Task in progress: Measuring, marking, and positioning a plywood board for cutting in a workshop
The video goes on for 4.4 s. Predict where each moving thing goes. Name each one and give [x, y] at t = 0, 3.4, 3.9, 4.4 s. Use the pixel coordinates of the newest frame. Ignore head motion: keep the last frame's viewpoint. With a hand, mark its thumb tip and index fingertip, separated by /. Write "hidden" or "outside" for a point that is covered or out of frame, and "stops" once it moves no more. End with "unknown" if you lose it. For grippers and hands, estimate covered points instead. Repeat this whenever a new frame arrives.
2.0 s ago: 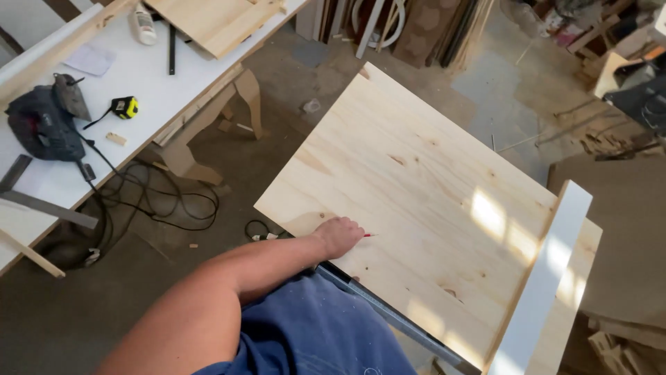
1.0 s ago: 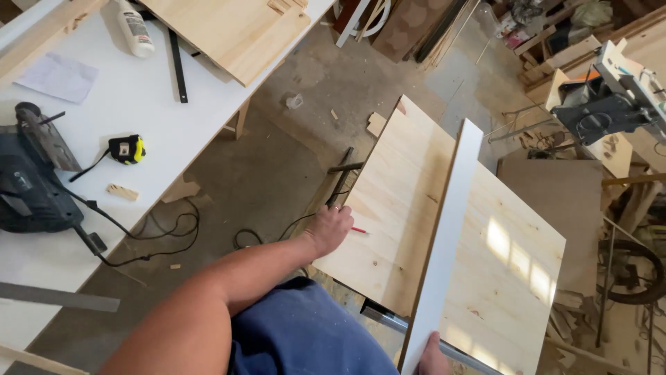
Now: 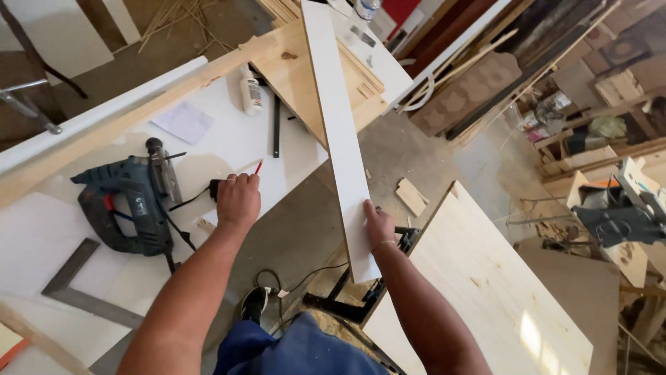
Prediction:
large plywood board: [481, 297] [433, 290] [534, 313] outside
right hand: [360, 202]/[360, 220] outside outside outside

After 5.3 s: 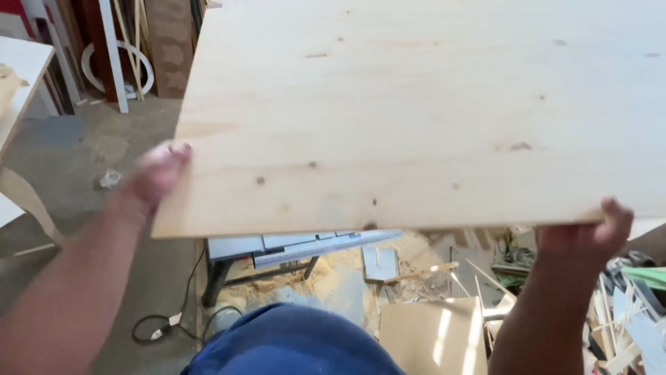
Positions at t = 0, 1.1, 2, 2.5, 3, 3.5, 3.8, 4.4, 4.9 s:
large plywood board: [437, 99] [375, 262] [384, 268] [386, 265] [384, 264] [370, 281] [383, 279] [432, 237] [483, 266]
left hand: [189, 146]/[191, 154] [231, 320]/[242, 329] [226, 350]/[253, 329] [222, 346]/[253, 327] [222, 349]/[251, 333] [228, 369]/[234, 365] outside [212, 327]/[222, 349] [250, 178]/[220, 152]
right hand: [575, 194]/[602, 190] [499, 253]/[490, 245] [500, 242]/[493, 242] [498, 238]/[494, 242] [497, 242]/[494, 242] [488, 278]/[479, 275] [498, 305]/[498, 306] [531, 324]/[541, 324] [650, 347]/[656, 331]

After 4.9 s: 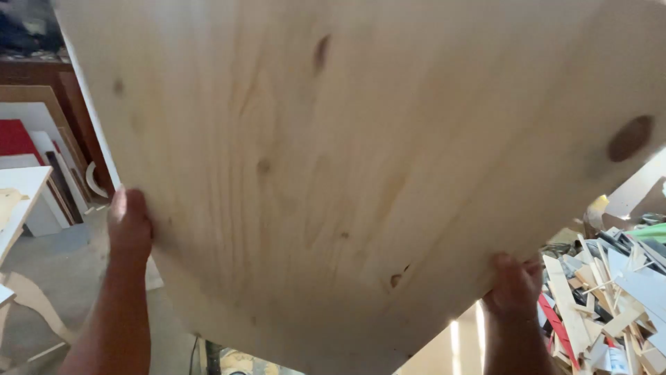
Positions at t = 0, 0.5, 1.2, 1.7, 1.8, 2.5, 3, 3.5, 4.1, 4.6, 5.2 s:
large plywood board: [338, 224] [234, 323] outside outside outside outside outside outside [248, 268] [325, 255] [356, 242]
left hand: [139, 198]/[130, 190] [80, 341]/[114, 351] outside outside outside outside outside outside [170, 362]/[199, 349] [258, 348]/[277, 347] [326, 325]/[342, 322]
right hand: [492, 255]/[495, 241] [348, 275]/[350, 275] outside outside outside outside outside outside/[276, 365] [288, 193]/[330, 189] [320, 153]/[338, 170] [324, 176]/[336, 184]

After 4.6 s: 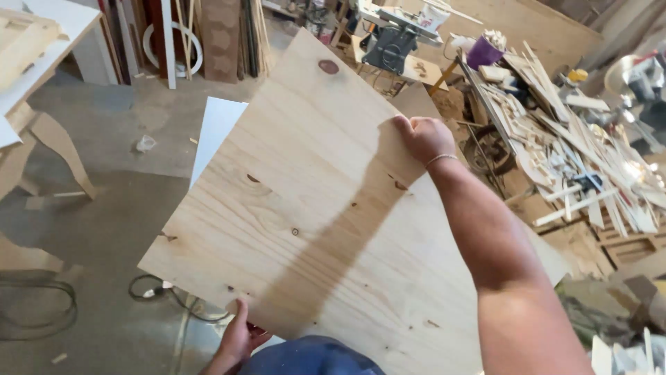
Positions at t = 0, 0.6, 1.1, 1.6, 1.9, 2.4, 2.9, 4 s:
large plywood board: [349, 240] [387, 229] [376, 228] [371, 222] [372, 217] [388, 216] [388, 213] [383, 219]
left hand: [240, 300]/[260, 304] [319, 302]/[336, 304] [325, 301]/[330, 320] [308, 285]/[312, 302] [275, 269]/[251, 281] [275, 254]/[270, 277] [284, 264]/[285, 284] [245, 215]/[246, 225]
right hand: [397, 114]/[409, 145] [383, 138]/[393, 154] [369, 149]/[378, 164] [360, 149]/[374, 157] [362, 156]/[373, 161] [407, 306]/[411, 318] [433, 278]/[424, 294] [431, 269]/[433, 289]

